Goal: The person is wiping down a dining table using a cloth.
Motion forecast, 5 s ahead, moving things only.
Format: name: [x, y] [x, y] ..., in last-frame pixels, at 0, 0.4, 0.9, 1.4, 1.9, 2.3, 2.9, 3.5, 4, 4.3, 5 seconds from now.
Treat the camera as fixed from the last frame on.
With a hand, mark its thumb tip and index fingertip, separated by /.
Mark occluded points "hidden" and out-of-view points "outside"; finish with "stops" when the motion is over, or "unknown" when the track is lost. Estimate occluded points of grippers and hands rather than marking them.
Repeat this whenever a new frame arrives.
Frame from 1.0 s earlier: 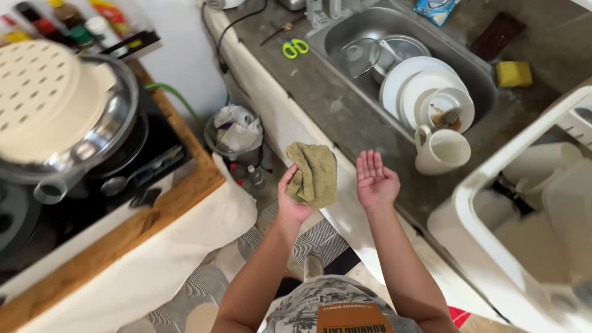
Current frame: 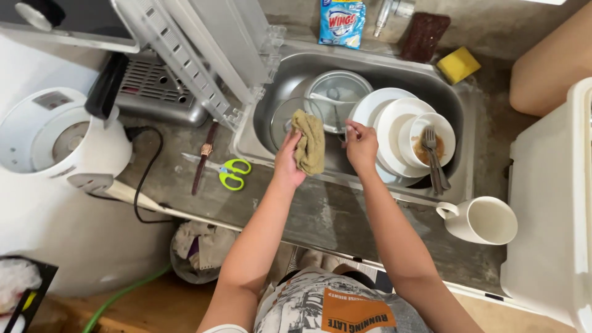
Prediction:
olive green cloth: [309, 142] [315, 135] [315, 155] [251, 207] [245, 208] stops
green-handled scissors: [223, 169] [223, 169] [223, 169] [223, 169] [223, 169] [223, 169] [223, 169] [226, 169] [220, 174] [248, 177] [262, 182]
brown strap wristwatch: [206, 150] [206, 150] [206, 150] [206, 150] [206, 150] [209, 151] [239, 163] [273, 169] [276, 171] [271, 165] [274, 174]
left hand: [297, 132]/[303, 123] [311, 124]/[313, 117] [310, 141]/[315, 133] [275, 192]/[261, 176] [212, 163]/[203, 156] [210, 152]/[197, 148] [237, 164]/[222, 153] [229, 184]/[220, 178] [217, 187]/[210, 184] [233, 192]/[229, 184] [229, 173]/[218, 170]
right hand: [350, 126]/[347, 123] [335, 128]/[337, 124] [347, 137]/[344, 139] [274, 165]/[267, 158] [237, 171]/[233, 168] [227, 164]/[223, 162] [238, 153]/[223, 156] [263, 159]/[255, 165] [265, 168]/[257, 167] [253, 168]/[255, 170] [252, 182]/[258, 177]

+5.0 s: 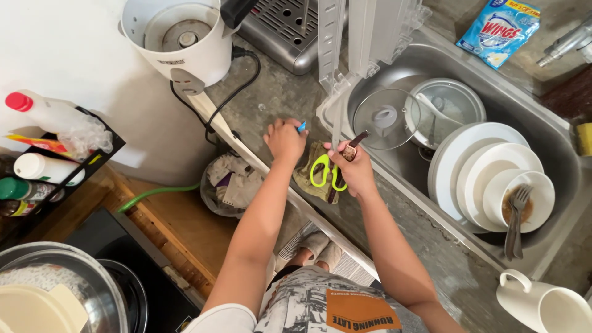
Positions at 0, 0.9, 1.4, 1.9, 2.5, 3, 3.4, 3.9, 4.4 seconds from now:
olive green cloth: [314, 174] [314, 174] [314, 174] [323, 176] [296, 144] [275, 121] stops
green-handled scissors: [332, 155] [235, 174] [250, 166] [342, 157] [337, 157] [322, 145] [400, 157] [487, 249] outside
brown strap wristwatch: [349, 154] [248, 161] [264, 155] [361, 153] [355, 153] [339, 143] [416, 160] [493, 263] outside
left hand: [307, 132]/[298, 125] [199, 171]/[190, 165] [207, 161]/[205, 156] [329, 173]/[332, 161] [321, 161]/[324, 137] [308, 124]/[309, 109] [401, 159]/[404, 145] [467, 279]/[493, 240] outside
right hand: [331, 152]/[339, 150] [234, 171]/[239, 164] [248, 163]/[254, 157] [343, 153]/[350, 150] [337, 153]/[344, 151] [322, 141]/[329, 139] [404, 156]/[410, 151] [478, 249]/[488, 253] outside

